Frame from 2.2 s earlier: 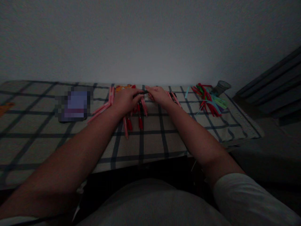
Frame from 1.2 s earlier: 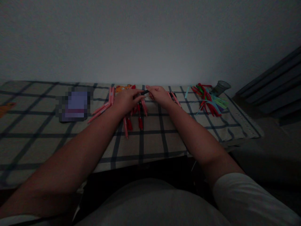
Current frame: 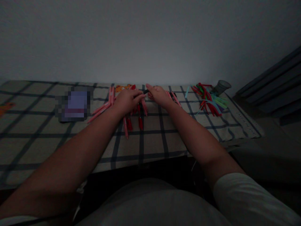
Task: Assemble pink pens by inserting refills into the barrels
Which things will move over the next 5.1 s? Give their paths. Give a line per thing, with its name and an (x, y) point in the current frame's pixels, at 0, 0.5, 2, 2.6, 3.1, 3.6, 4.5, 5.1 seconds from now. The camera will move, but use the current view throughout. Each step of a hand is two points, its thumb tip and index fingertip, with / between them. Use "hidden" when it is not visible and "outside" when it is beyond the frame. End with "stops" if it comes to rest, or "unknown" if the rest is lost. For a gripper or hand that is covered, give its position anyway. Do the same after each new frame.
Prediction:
left hand: (144, 95)/(143, 98) (144, 95)/(143, 99) (140, 94)/(139, 94) (140, 94)/(139, 92) (141, 95)/(139, 93) stops
right hand: (138, 80)/(150, 94) (142, 84)/(149, 95) (145, 85)/(150, 92) (146, 85)/(147, 89) (146, 85)/(150, 94) (145, 83)/(150, 93) (150, 87)/(151, 93) (140, 82)/(150, 94)

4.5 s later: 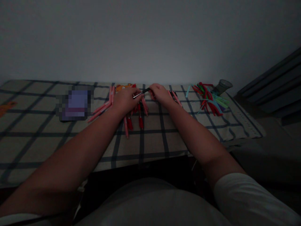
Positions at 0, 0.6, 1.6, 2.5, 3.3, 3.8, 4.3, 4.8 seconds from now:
right hand: (150, 87)/(151, 92) (141, 81)/(150, 93) (146, 84)/(150, 91) (142, 81)/(148, 93) (146, 87)/(149, 92) (140, 81)/(148, 92) (145, 86)/(149, 93) (148, 87)/(150, 91)

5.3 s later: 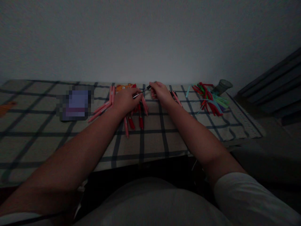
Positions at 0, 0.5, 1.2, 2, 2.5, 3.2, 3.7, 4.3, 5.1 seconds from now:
black pen grip tip: (149, 87) (153, 84) (156, 82) (158, 84) (156, 88) (156, 89) (154, 95) stops
right hand: (147, 82)/(152, 88) (151, 77)/(155, 85) (154, 72)/(158, 83) (155, 73)/(159, 83) (150, 89)/(152, 90) (152, 91)/(152, 91) (153, 96)/(154, 96) (149, 86)/(148, 89) (141, 82)/(147, 89)

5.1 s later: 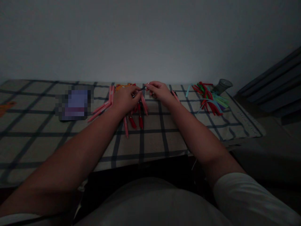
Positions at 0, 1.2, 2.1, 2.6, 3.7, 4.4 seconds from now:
thin black pen refill: (142, 89) (148, 84) (156, 90) hidden hidden hidden
right hand: (140, 82)/(146, 89) (151, 70)/(153, 79) (149, 76)/(153, 82) (147, 95)/(146, 93) (152, 96)/(148, 96) (150, 96)/(148, 96)

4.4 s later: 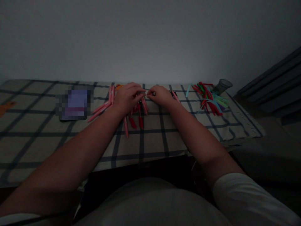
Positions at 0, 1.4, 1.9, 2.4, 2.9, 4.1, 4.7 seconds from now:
right hand: (150, 96)/(148, 96) (143, 96)/(139, 93) (144, 95)/(138, 92) (149, 90)/(146, 91) (151, 96)/(152, 96) (151, 95)/(150, 96) (150, 91)/(148, 91)

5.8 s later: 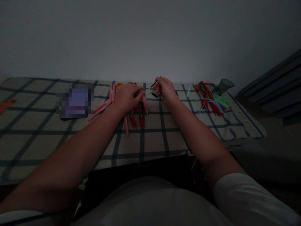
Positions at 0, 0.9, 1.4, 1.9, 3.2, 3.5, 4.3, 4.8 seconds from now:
thin black pen refill: (156, 82) (156, 81) (152, 83) (151, 83) (143, 89) stops
right hand: (153, 75)/(155, 83) (154, 74)/(156, 80) (150, 73)/(156, 82) (148, 73)/(154, 81) (139, 81)/(146, 88) (141, 79)/(146, 85) (139, 81)/(146, 89) (140, 81)/(149, 90)

